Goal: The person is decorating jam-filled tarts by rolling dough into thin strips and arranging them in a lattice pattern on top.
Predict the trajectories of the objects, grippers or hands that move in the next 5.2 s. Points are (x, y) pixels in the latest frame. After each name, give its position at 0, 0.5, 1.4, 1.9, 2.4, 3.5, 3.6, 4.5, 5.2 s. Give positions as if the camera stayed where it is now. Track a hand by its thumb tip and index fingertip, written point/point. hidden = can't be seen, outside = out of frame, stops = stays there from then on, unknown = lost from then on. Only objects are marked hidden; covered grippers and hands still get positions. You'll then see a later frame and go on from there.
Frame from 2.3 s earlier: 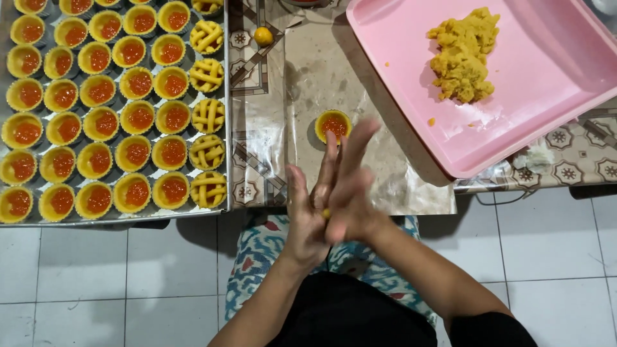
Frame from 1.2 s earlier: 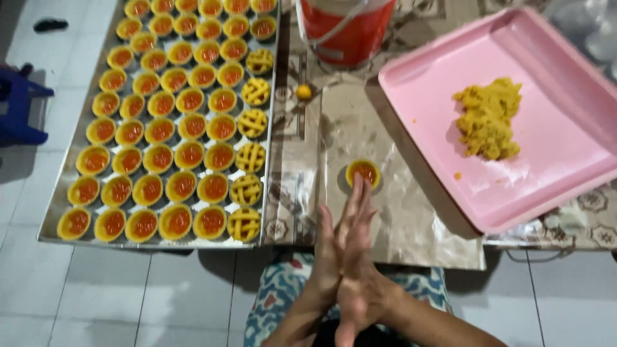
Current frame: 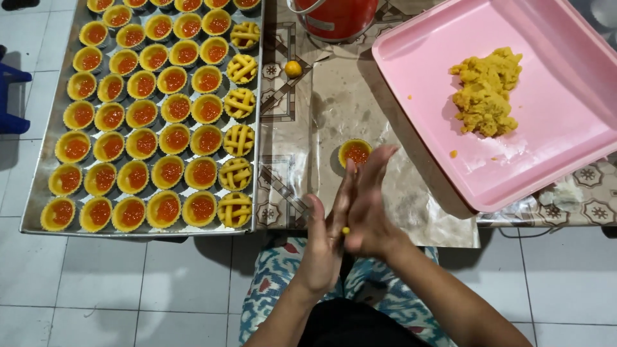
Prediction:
yellow dough strip: (345, 230) (348, 225) (328, 225) (333, 221) (336, 244) (330, 240) (321, 258) (338, 223) (342, 218)
left hand: (310, 201)/(357, 169) (305, 195)/(352, 165) (283, 176)/(342, 158) (290, 174)/(344, 152) (353, 227)/(323, 176) (296, 185)/(340, 154) (297, 185)/(343, 152) (295, 179)/(354, 173) (353, 194)/(345, 151)
right hand: (357, 259)/(373, 179) (352, 240)/(379, 174) (380, 213)/(347, 212) (385, 209)/(391, 161) (353, 267)/(371, 193) (327, 280)/(370, 174) (314, 316)/(352, 203) (376, 207)/(383, 125) (358, 237)/(354, 236)

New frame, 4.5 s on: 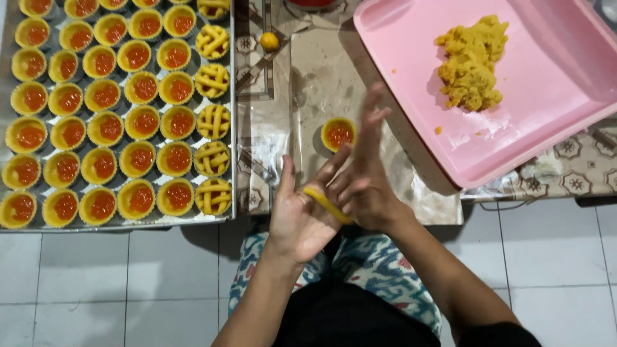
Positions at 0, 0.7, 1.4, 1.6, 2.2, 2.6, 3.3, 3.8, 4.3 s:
yellow dough strip: (327, 204) (331, 199) (347, 166) (357, 166) (360, 158) (363, 174) (375, 168) (362, 185) (351, 172)
left hand: (281, 160)/(342, 152) (342, 174)/(333, 129) (342, 167)/(344, 159) (351, 163)/(355, 159) (355, 153)/(378, 152) (333, 165)/(384, 150) (331, 172)/(383, 153) (358, 183)/(370, 168) (344, 167)/(343, 155)
right hand: (366, 187)/(373, 100) (347, 218)/(343, 216) (363, 180)/(364, 166) (361, 179)/(363, 158) (421, 145)/(416, 122) (385, 169)/(405, 102) (399, 152)/(427, 91) (417, 149)/(381, 137) (364, 186)/(363, 175)

